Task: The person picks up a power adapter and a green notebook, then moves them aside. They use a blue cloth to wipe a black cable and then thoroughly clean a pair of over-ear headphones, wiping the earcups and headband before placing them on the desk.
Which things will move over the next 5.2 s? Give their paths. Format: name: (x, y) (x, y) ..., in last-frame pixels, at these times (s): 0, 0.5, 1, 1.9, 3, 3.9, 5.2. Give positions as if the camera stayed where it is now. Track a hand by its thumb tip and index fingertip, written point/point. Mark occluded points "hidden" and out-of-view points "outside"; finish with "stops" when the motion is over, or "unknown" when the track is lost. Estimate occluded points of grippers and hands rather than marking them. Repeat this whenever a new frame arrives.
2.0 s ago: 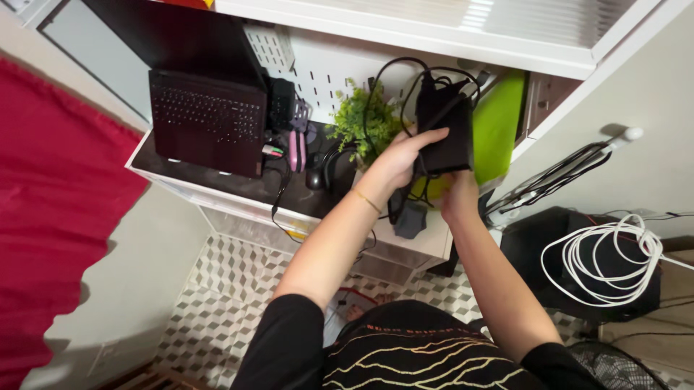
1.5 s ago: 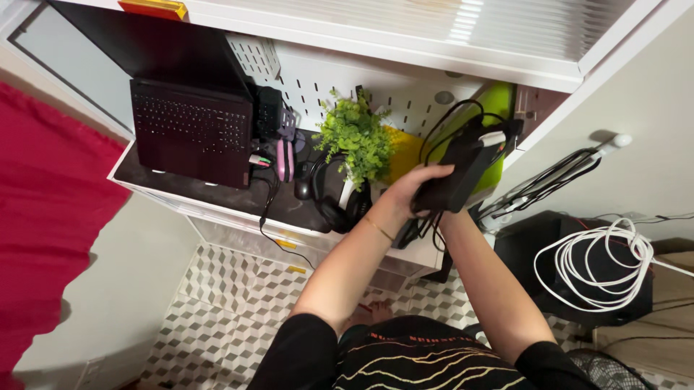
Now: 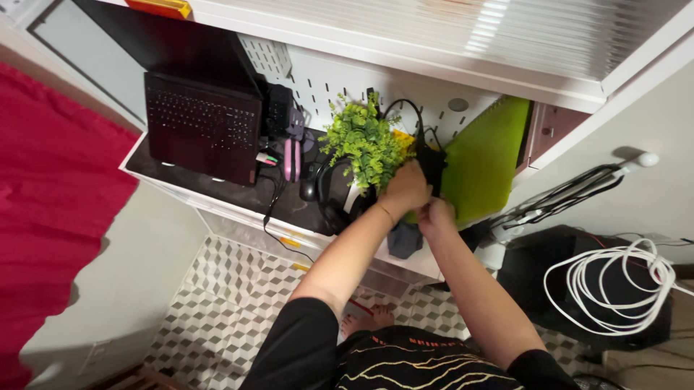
black power adapter with cord: (430, 168) (422, 175) (419, 175) (416, 181) stops
black headphone cable with audio plugs: (267, 217) (267, 217) (267, 217) (267, 217) (267, 217) (276, 228) (222, 222)
left hand: (431, 189)/(413, 166) (406, 224)/(410, 201) (388, 233)/(390, 209) (306, 238)/(295, 225) (247, 213)/(245, 210) (256, 211)/(254, 208) (208, 200)/(220, 197)
right hand: (425, 195)/(430, 184) (422, 193)/(420, 189) (417, 198)/(423, 188) (360, 183)/(356, 176) (274, 165)/(274, 160) (279, 174)/(286, 168) (283, 156)/(277, 152)

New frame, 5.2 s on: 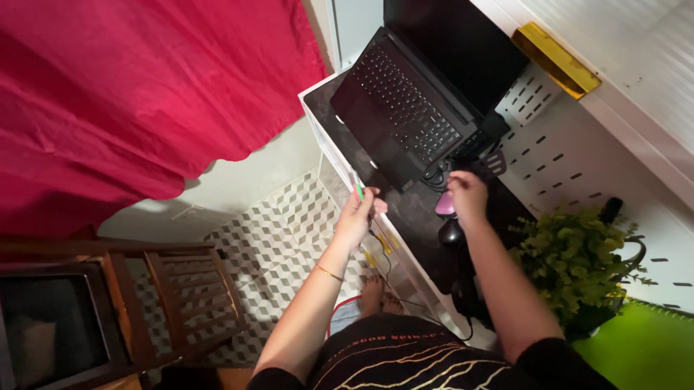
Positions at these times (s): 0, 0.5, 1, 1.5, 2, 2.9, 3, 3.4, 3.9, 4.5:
black headphone cable with audio plugs: (372, 225) (371, 232) (387, 262) (407, 257) (411, 262) (426, 238) (426, 238) (425, 239) (415, 238) (409, 245)
clear spray bottle with black trigger: (611, 211) (611, 211) (611, 211) (611, 211) (611, 211) (623, 204) (620, 203) (617, 205) (630, 192) (573, 190)
left hand: (369, 191)/(378, 193) (357, 189)/(376, 187) (364, 235)/(372, 233) (406, 266)/(410, 266) (411, 271)/(418, 251) (427, 250)/(429, 232) (426, 249)/(428, 230) (425, 248)/(428, 230) (417, 246)/(419, 229) (413, 249)/(418, 237)
right hand: (451, 182)/(449, 176) (370, 255)/(364, 251) (392, 248)/(382, 247) (431, 251)/(422, 252) (533, 273)/(531, 263) (614, 205)/(626, 205) (606, 205)/(621, 206) (600, 206)/(611, 210) (631, 193)/(637, 171) (598, 199)/(595, 177)

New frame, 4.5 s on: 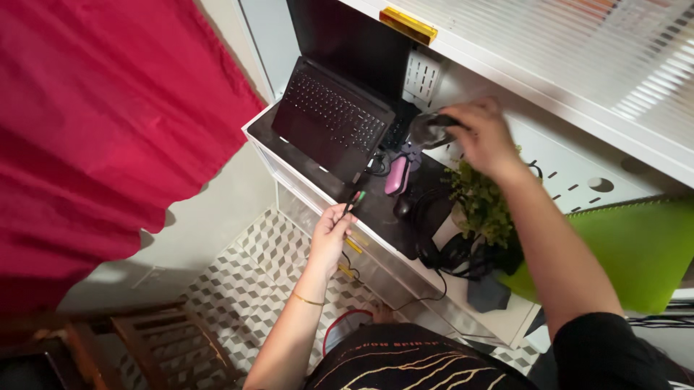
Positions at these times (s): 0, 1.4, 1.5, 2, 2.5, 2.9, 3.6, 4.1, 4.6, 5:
black headphone cable with audio plugs: (344, 214) (357, 271) (367, 274) (439, 297) (445, 306) (461, 299) (444, 297) (444, 297) (449, 296) (450, 299)
clear spray bottle with black trigger: (434, 130) (387, 281) (400, 284) (481, 338) (592, 365) (586, 386) (551, 364) (548, 365) (554, 368) (562, 376)
left hand: (349, 217)/(351, 207) (382, 266)/(380, 250) (392, 274)/(392, 256) (460, 305)/(466, 289) (453, 316)/(448, 309) (473, 298)/(459, 283) (447, 294)/(441, 291) (448, 296)/(438, 294) (451, 295)/(444, 284) (454, 295)/(446, 287)
right hand: (448, 130)/(440, 115) (404, 273)/(400, 233) (416, 284)/(406, 245) (471, 322)/(451, 283) (560, 315)/(562, 290) (542, 342)/(547, 319) (515, 334)/(515, 315) (513, 336)/(512, 321) (518, 336)/(517, 323) (522, 337)/(521, 320)

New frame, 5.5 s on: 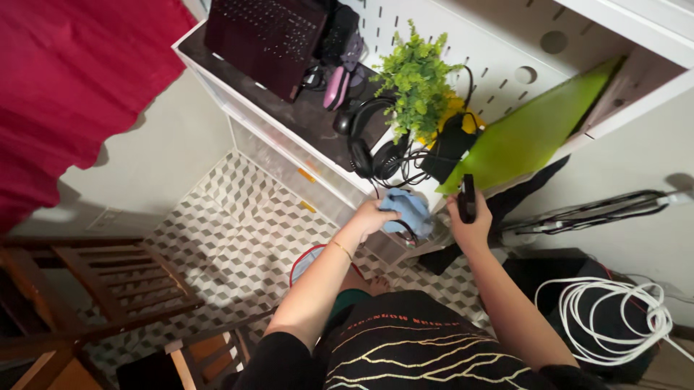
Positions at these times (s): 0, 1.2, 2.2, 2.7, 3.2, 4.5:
black headphone cable with audio plugs: (397, 222) (363, 221) (346, 209) (299, 180) (259, 162) (231, 171)
clear spray bottle with black trigger: (464, 208) (408, 209) stops
blue cloth: (407, 211) (363, 201) (350, 179) (285, 144) (210, 172) (144, 159)
left hand: (399, 215)/(398, 213) (366, 212)/(368, 206) (347, 201)/(348, 195) (301, 183)/(296, 170) (257, 166)/(245, 151) (215, 180)/(220, 176)
right hand: (450, 199)/(463, 187) (424, 203)/(470, 169) (392, 164)/(378, 151) (334, 169)/(329, 152) (283, 166)/(278, 153) (249, 148)/(246, 129)

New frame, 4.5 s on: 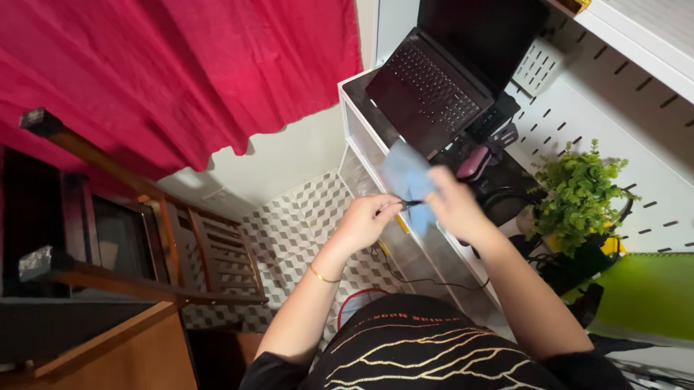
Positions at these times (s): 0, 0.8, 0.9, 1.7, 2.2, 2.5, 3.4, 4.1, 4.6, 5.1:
black headphone cable with audio plugs: (408, 204) (402, 204) (403, 204) (416, 227) (424, 222) (417, 208) (390, 167) (361, 182) (391, 191) (367, 182)
blue cloth: (411, 186) (423, 207) (426, 210) (421, 203) (437, 184) (442, 180) (407, 214) (419, 227) (419, 226) (446, 230)
left hand: (397, 207)/(398, 205) (401, 208)/(402, 210) (402, 210)/(403, 212) (413, 238)/(408, 235) (406, 247)/(401, 243) (398, 229)/(400, 227) (394, 189)/(393, 182) (323, 166)/(327, 159) (378, 182)/(384, 179) (312, 158)/(316, 157)
right hand: (429, 190)/(432, 174) (447, 208)/(417, 193) (452, 215)/(421, 195) (441, 193)/(437, 187) (462, 171)/(456, 166) (466, 163)/(445, 149) (410, 196)/(397, 184) (419, 210)/(406, 205) (424, 208)/(410, 200) (448, 216)/(433, 207)

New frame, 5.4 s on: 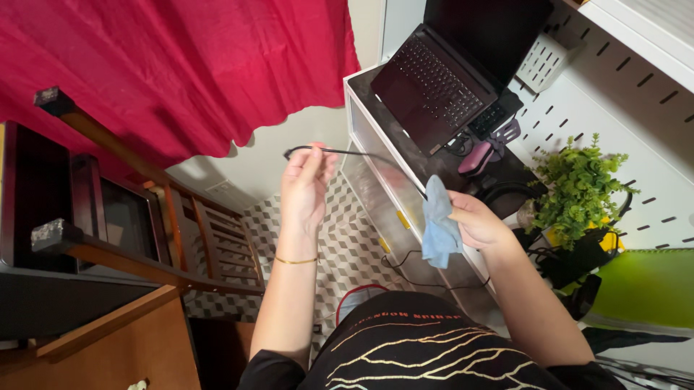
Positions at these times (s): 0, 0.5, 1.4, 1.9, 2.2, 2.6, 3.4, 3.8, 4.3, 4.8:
black headphone cable with audio plugs: (374, 157) (410, 188) (412, 247) (407, 230) (412, 226) (400, 190) (433, 161) (438, 106) (435, 122) (418, 117)
blue cloth: (438, 223) (430, 197) (458, 166) (468, 152) (464, 152) (425, 191) (485, 223) (518, 179) (475, 163) (466, 163)
left hand: (316, 151)/(320, 148) (398, 201)/(408, 205) (397, 274)/(386, 286) (373, 261)/(369, 272) (384, 234)/(382, 235) (392, 152)/(414, 155) (393, 123)/(401, 119) (364, 85)/(375, 64) (425, 130)/(431, 102) (398, 107)/(410, 107)
right hand: (445, 209)/(429, 199) (441, 180)/(424, 184) (473, 143)/(455, 144) (487, 129)/(469, 126) (472, 138)/(456, 127) (429, 172)/(409, 161) (485, 206)/(472, 194) (535, 162)/(515, 158) (486, 143)/(470, 130) (473, 145)/(459, 141)

